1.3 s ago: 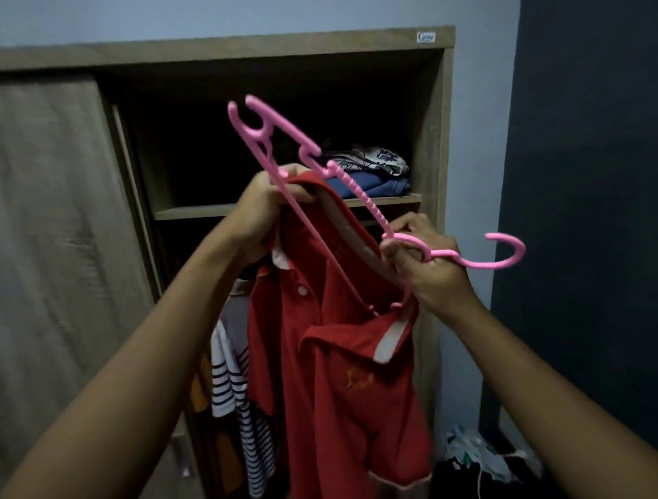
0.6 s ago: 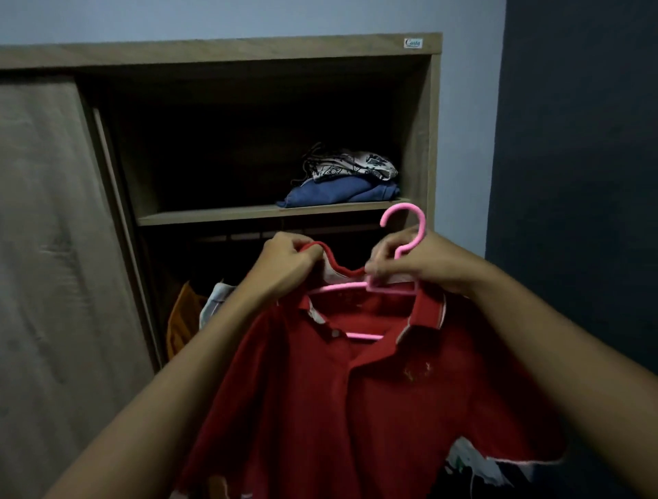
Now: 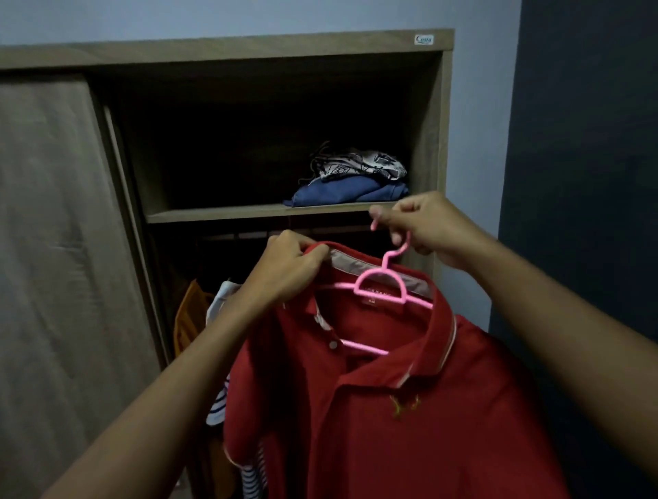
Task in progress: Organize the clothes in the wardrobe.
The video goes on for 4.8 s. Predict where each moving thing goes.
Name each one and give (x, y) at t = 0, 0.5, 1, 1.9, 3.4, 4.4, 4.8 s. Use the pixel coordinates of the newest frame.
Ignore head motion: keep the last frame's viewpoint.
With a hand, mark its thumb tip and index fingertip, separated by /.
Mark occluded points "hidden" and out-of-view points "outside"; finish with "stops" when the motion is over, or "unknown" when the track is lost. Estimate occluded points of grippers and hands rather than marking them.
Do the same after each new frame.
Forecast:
red polo shirt with white trim: (386, 422) (376, 407) (363, 396) (405, 401) (369, 353) (342, 361) (342, 361)
pink plastic hanger: (378, 293) (368, 276) (332, 252) (357, 289) (358, 256) hidden hidden
wooden sliding wardrobe door: (64, 288) (64, 288) (64, 288) (64, 288) (64, 288) (45, 335) (46, 334)
left hand: (321, 246)/(308, 268) (341, 242)/(335, 252) (312, 251)/(292, 276) (304, 283)/(297, 290) (306, 285)/(296, 282) (122, 351)/(102, 331) (141, 353)/(122, 330)
right hand: (370, 207)/(383, 232) (353, 193)/(361, 210) (424, 285)/(427, 294) (384, 289)/(391, 314) (361, 281)/(368, 278) (167, 451)/(176, 469) (184, 454)/(184, 479)

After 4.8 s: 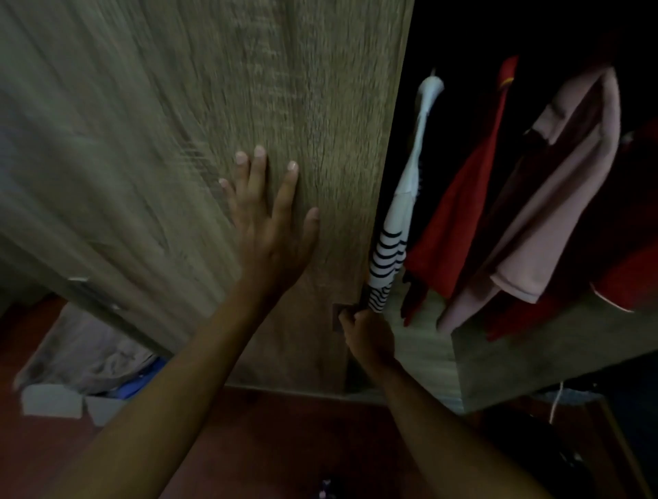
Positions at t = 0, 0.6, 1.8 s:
wooden sliding wardrobe door: (226, 185) (568, 182) outside
left hand: (311, 201)/(285, 162) (503, 216)/(502, 171) outside
right hand: (343, 311)/(350, 335) (473, 320)/(467, 343) (630, 331)/(622, 355)

